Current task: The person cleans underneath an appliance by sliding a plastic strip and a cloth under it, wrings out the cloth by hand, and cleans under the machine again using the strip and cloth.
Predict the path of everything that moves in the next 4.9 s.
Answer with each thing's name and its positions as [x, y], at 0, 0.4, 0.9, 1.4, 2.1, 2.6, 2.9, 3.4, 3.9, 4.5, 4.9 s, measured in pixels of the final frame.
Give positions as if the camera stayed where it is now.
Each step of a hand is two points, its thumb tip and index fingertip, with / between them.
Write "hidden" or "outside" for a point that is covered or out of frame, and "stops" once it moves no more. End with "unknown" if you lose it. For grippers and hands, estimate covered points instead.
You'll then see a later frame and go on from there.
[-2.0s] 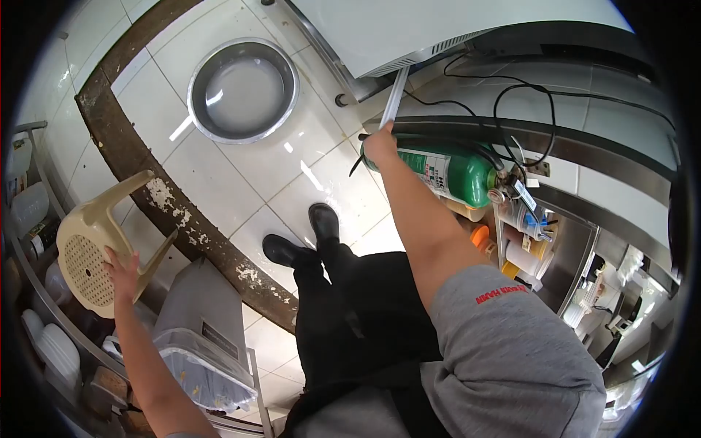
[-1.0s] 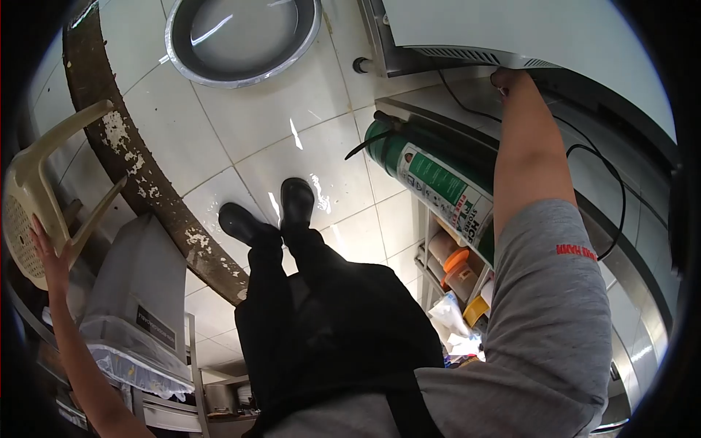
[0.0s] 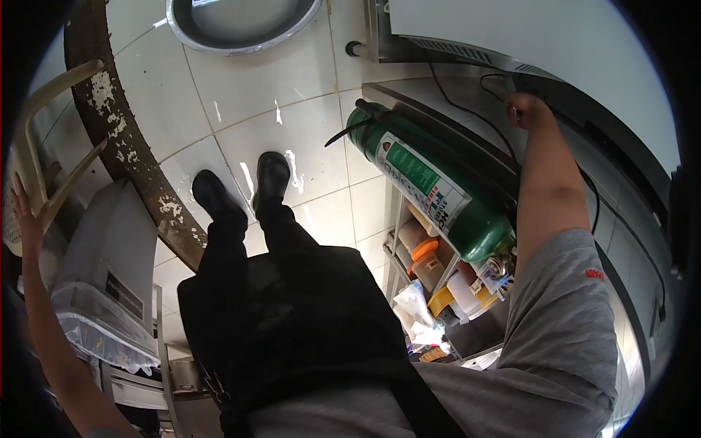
white plastic strip: [510, 84] [495, 98] [492, 115] [483, 113] [484, 114] [490, 139] [449, 125] [405, 118] [406, 118] [411, 124] [416, 124]
blue cloth: hidden hidden hidden [421, 53] [390, 54] [383, 54] [369, 56] [359, 56] [351, 48] [369, 42] [392, 46]
right hand: [505, 106]/[509, 105] [498, 138]/[499, 133] [505, 193]/[496, 150] [500, 164]/[500, 131] [530, 187]/[516, 135] [540, 217]/[526, 164] [488, 214]/[481, 160] [427, 205]/[428, 157] [431, 212]/[433, 158] [423, 228]/[429, 173] [435, 218]/[437, 168]

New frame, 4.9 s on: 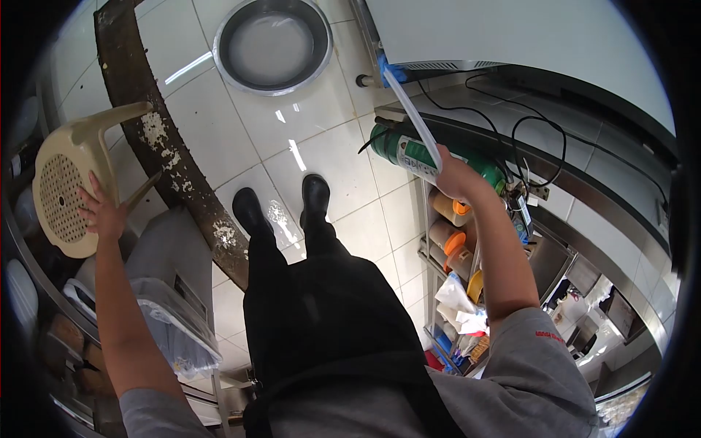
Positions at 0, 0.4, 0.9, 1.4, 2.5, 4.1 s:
white plastic strip: [416, 118] [424, 113] [426, 108] [417, 102] [406, 90] hidden
blue cloth: [391, 73] [393, 70] [396, 75] [404, 80] [434, 74] [462, 71]
right hand: [443, 174]/[437, 144] [449, 171]/[441, 143] [442, 155]/[446, 132] [431, 135]/[434, 135] [378, 105]/[391, 104] [453, 92]/[457, 93]

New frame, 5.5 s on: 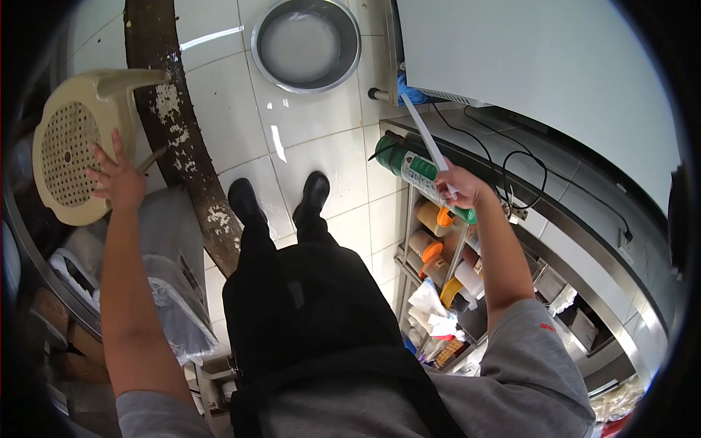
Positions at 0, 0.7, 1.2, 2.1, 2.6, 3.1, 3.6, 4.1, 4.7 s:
white plastic strip: [427, 138] [287, 122] [86, 187] [61, 163] stops
blue cloth: [412, 93] [426, 93] [426, 93] [407, 93] [397, 96] [441, 149] [599, 356] outside hidden
left hand: [129, 172]/[116, 131] [153, 161]/[126, 133] [99, 177]/[93, 181] [240, 125]/[227, 109] [349, 137]/[343, 123] [344, 163]/[351, 135] [400, 279]/[415, 253] [535, 419]/[544, 359] [626, 330]/[632, 300]
right hand: [434, 183]/[431, 161] [327, 220]/[334, 176] [185, 229]/[169, 175] [409, 96]/[402, 104] [381, 133]/[383, 132] [363, 125]/[335, 126] [403, 312]/[429, 298] [546, 437]/[559, 422] unknown

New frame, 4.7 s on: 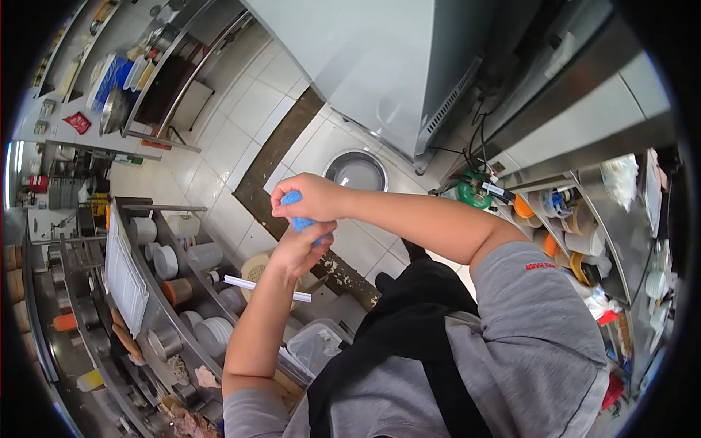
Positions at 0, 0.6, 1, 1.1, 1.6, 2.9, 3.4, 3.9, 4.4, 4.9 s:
blue cloth: [298, 214] [281, 158] [270, 121] [276, 126] hidden [285, 258] [286, 336] [286, 370] [288, 333] [285, 242]
left hand: [331, 226]/[328, 215] [324, 166]/[324, 169] [306, 208]/[304, 204] [310, 206]/[307, 203] [318, 171]/[315, 169] [275, 271]/[271, 261] [290, 310]/[276, 298] [295, 327]/[292, 318] [298, 315]/[297, 310] [285, 278]/[283, 275]
right hand: [277, 218]/[283, 212] [281, 169]/[289, 159] [266, 194]/[265, 188] [261, 193]/[274, 192] [276, 150]/[289, 163] [308, 253]/[306, 246] [265, 315]/[263, 307] [293, 337]/[285, 316] [330, 288]/[329, 282] [291, 202]/[298, 211]

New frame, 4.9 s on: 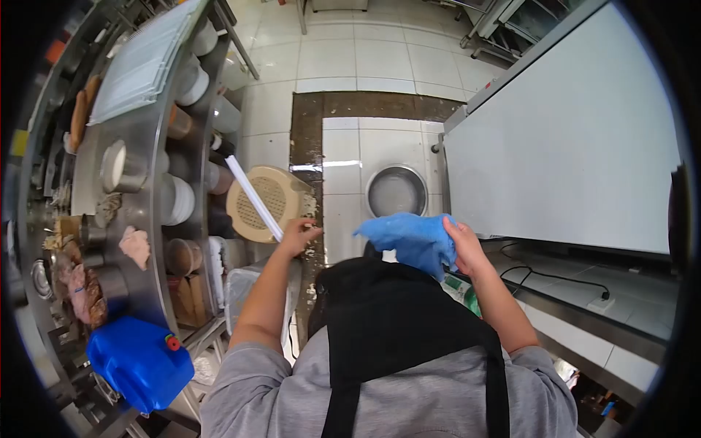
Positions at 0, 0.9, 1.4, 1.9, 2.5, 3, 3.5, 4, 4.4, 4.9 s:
white plastic strip: [255, 200] [247, 205] [242, 91] [283, 78] [401, 7] [453, 33] [514, 59] [519, 93] [496, 90] [473, 93]
blue cloth: [412, 240] [453, 144] [451, 88] [478, 59] [499, 86] [548, 83] [556, 72] [553, 78] [514, 61] [500, 70]
left hand: [316, 231]/[313, 225] [264, 188]/[253, 189] [251, 50]/[246, 50] [310, 28]/[304, 27] outside [483, 1]/[485, 3] [532, 21]/[535, 24] [536, 48]/[537, 50] [519, 39]/[517, 39] [500, 57]/[502, 62]
right hand: [445, 219]/[433, 223] [480, 144]/[482, 144] [466, 82]/[471, 86] [493, 63]/[497, 69] [509, 92]/[510, 99] [554, 78]/[560, 89] [570, 76]/[571, 82] [554, 71]/[550, 73] [517, 61]/[510, 64] [492, 52]/[492, 54]

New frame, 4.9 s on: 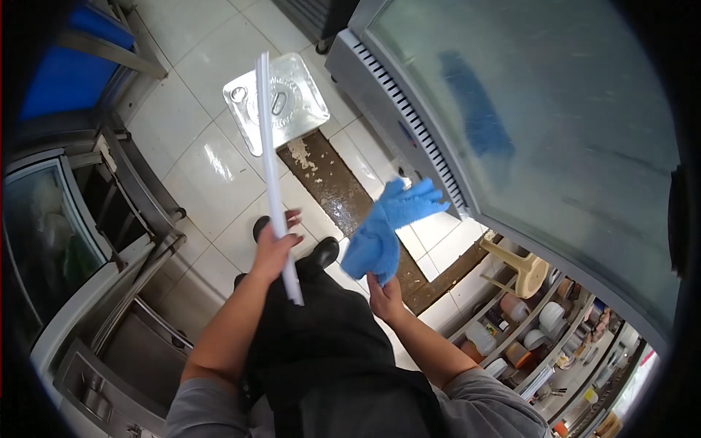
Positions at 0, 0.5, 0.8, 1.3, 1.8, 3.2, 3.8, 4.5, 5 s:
white plastic strip: [271, 175] [373, 172] [381, 159] [403, 225] [377, 237] [387, 186] [373, 162] [378, 158] [376, 144]
blue cloth: [386, 227] [304, 196] [304, 189] [367, 136] [365, 129] [356, 111] stops
left hand: [294, 235]/[293, 221] [337, 228]/[335, 207] [330, 211]/[329, 189] [361, 129]/[369, 134] [387, 117]/[401, 120] [382, 125]/[386, 113] [363, 126]/[366, 115] [280, 125]/[280, 102] unknown
right hand: [366, 275]/[362, 269] [346, 209]/[346, 200] [352, 198]/[353, 194] [400, 263]/[408, 252] [369, 281]/[381, 265] [371, 218]/[391, 208] [360, 206]/[380, 193] [360, 190]/[380, 179] [363, 171]/[379, 150]

